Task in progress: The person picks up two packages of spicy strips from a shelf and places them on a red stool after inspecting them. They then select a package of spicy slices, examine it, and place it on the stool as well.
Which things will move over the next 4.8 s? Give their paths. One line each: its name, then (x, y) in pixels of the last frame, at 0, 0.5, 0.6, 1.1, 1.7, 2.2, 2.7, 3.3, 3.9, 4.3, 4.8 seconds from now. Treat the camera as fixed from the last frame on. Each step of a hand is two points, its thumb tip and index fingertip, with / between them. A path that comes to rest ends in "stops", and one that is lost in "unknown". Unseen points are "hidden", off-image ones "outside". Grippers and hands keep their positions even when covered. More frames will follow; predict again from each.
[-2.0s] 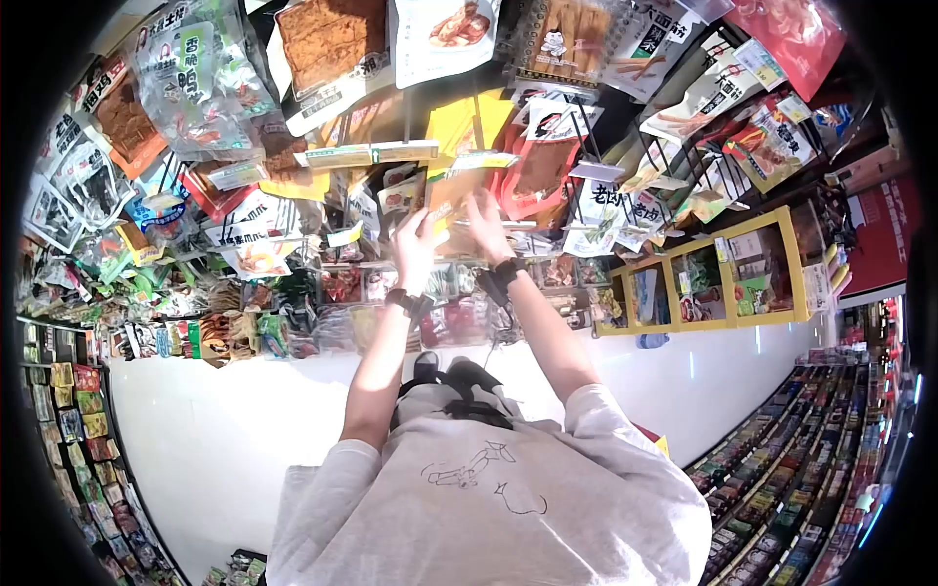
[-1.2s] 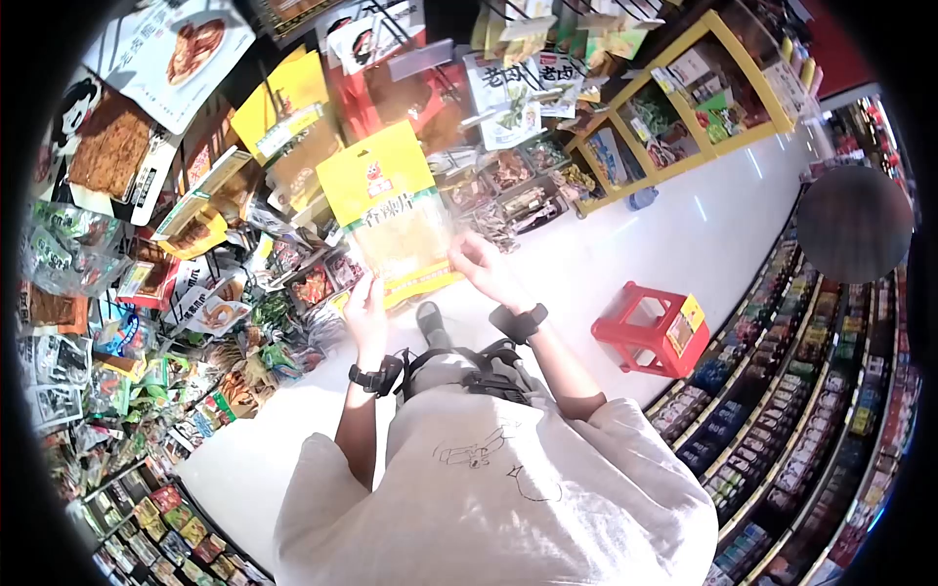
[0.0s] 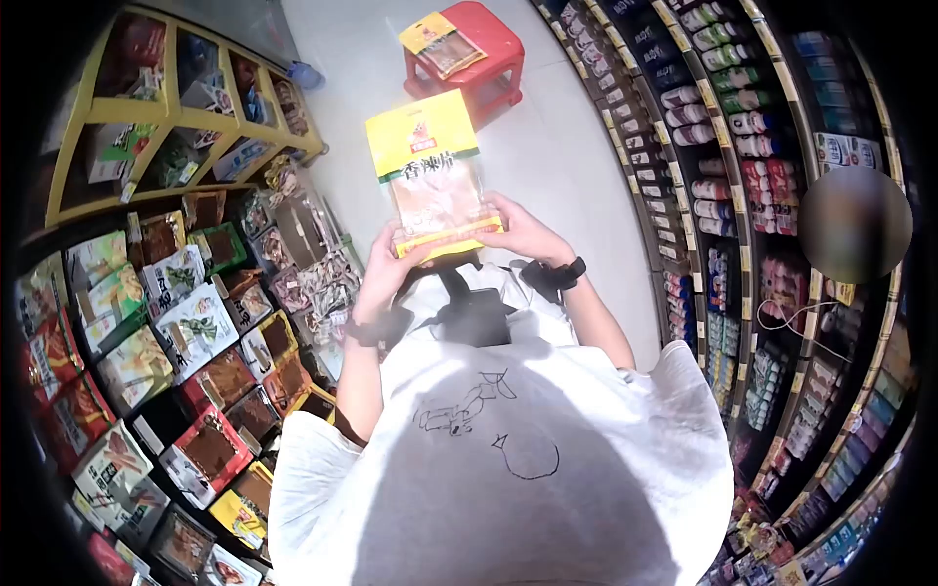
yellow spicy slices packet: (431, 176) (471, 78) (467, 63) (477, 29) (492, 4) outside outside (468, 23) (465, 21) (444, 21) (444, 21)
left hand: (427, 248)/(418, 223) (457, 111)/(455, 101) (457, 95)/(455, 86) (470, 53)/(477, 53) (498, 13)/(501, 19) outside outside/(500, 0) (466, 47)/(466, 49) (447, 59)/(446, 62) (414, 110)/(415, 109) (376, 172)/(378, 166)
right hand: (477, 237)/(469, 202) (503, 106)/(496, 100) (502, 88)/(495, 84) (508, 49)/(500, 58) (520, 10)/(506, 13) outside outside (490, 18)/(485, 20) (504, 22)/(508, 25) (510, 37)/(511, 41) (507, 107)/(507, 112)

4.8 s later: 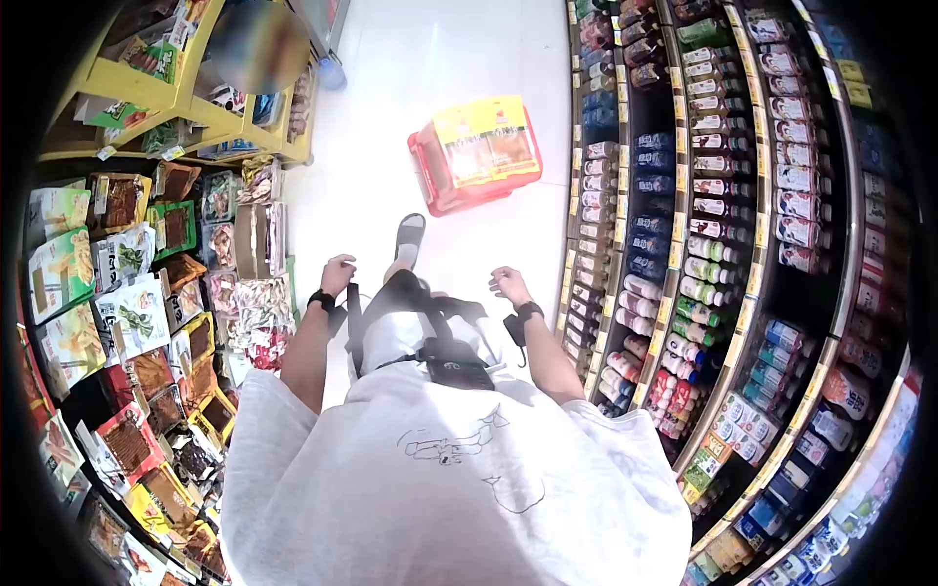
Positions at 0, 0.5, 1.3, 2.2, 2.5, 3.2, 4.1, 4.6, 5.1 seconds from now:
yellow spicy slices packet: hidden (158, 500) (158, 500) (158, 500) (155, 502) (166, 506) (229, 505) (281, 520) (309, 487)
left hand: (351, 268)/(355, 260) (330, 400)/(331, 395) (314, 466)/(311, 460) (225, 524)/(216, 520) (186, 512)/(179, 512) (190, 512)/(188, 512) (264, 516)/(257, 512) (311, 524)/(304, 520) (332, 497)/(321, 488)
right hand: (493, 273)/(490, 273) (434, 346)/(434, 344) (379, 396)/(380, 390) (189, 497)/(181, 491) (162, 484)/(148, 468) (168, 495)/(166, 489) (258, 493)/(259, 490) (319, 508)/(318, 503) (366, 484)/(359, 475)

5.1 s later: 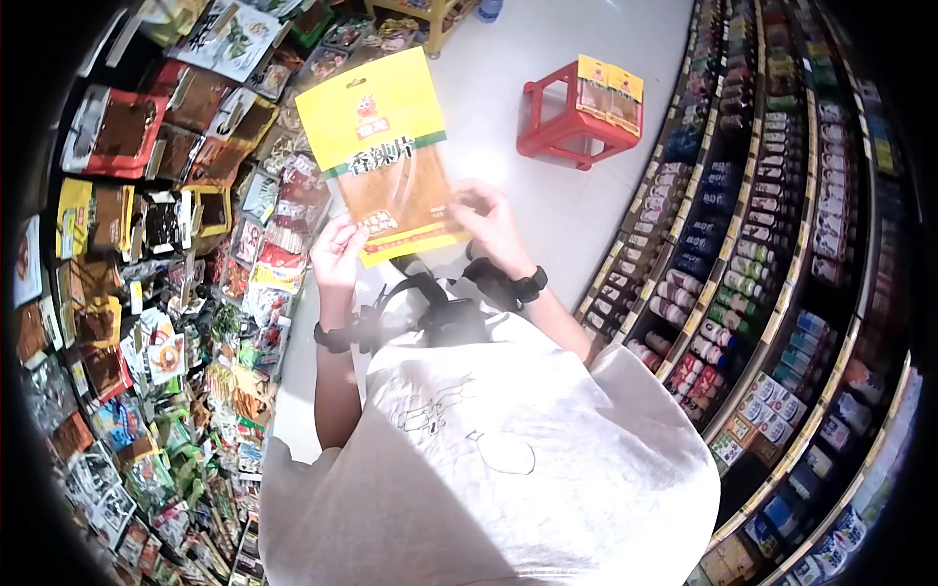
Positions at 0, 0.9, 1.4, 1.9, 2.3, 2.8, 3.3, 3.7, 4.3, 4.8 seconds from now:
yellow spicy slices packet: (383, 157) (633, 124) (686, 144) (715, 132) (707, 114) (674, 113) (623, 92) (598, 86) (601, 97) (601, 97)
left hand: (365, 233)/(358, 215) (585, 173)/(579, 160) (638, 163)/(632, 149) (683, 130)/(682, 129) (681, 115)/(681, 115) (653, 112)/(649, 117) (608, 99)/(601, 101) (589, 99)/(574, 97) (596, 124)/(591, 123) (566, 182)/(560, 181)
right hand: (452, 205)/(447, 195) (654, 184)/(647, 177) (693, 203)/(684, 192) (716, 165)/(708, 158) (712, 145)/(703, 140) (683, 138)/(677, 136) (638, 116)/(632, 109) (611, 109)/(614, 105) (654, 131)/(649, 134) (640, 141)/(634, 138)

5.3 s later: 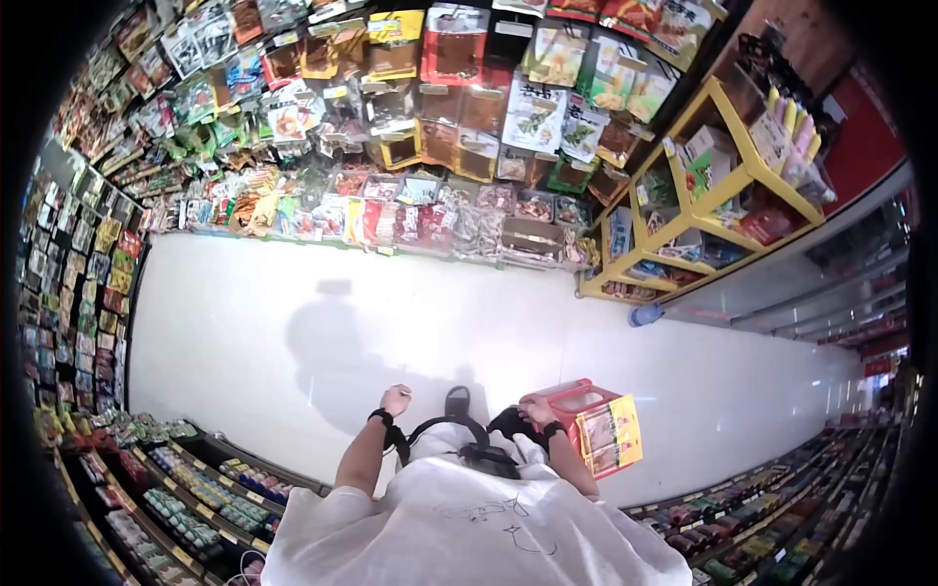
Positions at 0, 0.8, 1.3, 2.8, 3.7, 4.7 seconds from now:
yellow spicy slices packet: (393, 44) (393, 44) (393, 44) (388, 55) (481, 166) (537, 377)
left hand: (408, 396)/(411, 393) (384, 345)/(386, 344) (414, 211)/(417, 210) (368, 70)/(368, 66) (455, 143)/(466, 141) (519, 345)/(536, 355)
right hand: (519, 406)/(519, 400) (514, 322)/(514, 325) (471, 202)/(466, 203) (402, 63)/(401, 64) (454, 194)/(468, 194) (513, 372)/(522, 370)

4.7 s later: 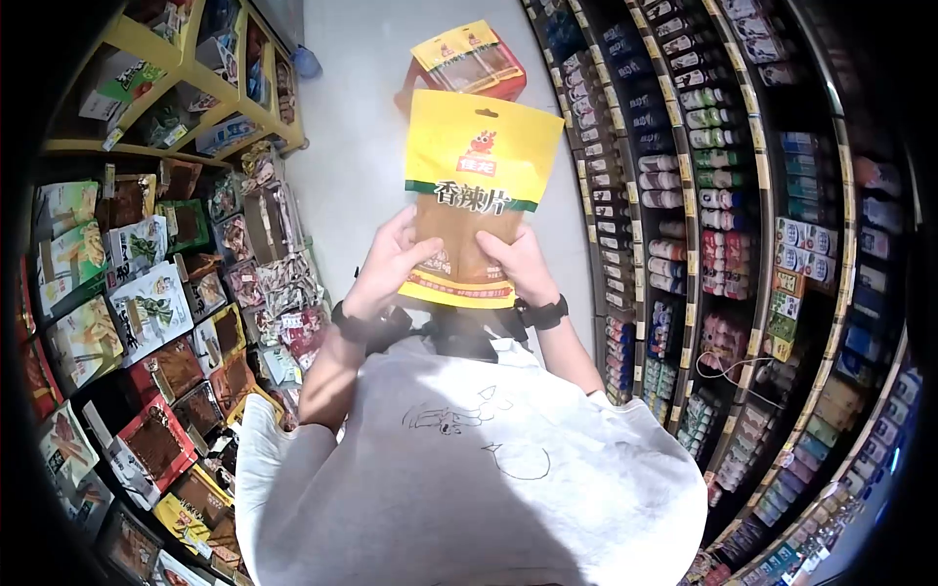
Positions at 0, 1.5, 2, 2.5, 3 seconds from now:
yellow spicy slices packet: (472, 199) (507, 33) (481, 56) stops
left hand: (442, 240)/(441, 208) (492, 36)/(497, 40) (476, 68)/(475, 70) (477, 66)/(473, 68) (454, 103)/(450, 101)
right hand: (480, 235)/(469, 220) (544, 41)/(537, 45) (509, 55)/(505, 57) (511, 52)/(510, 49) (528, 77)/(527, 82)

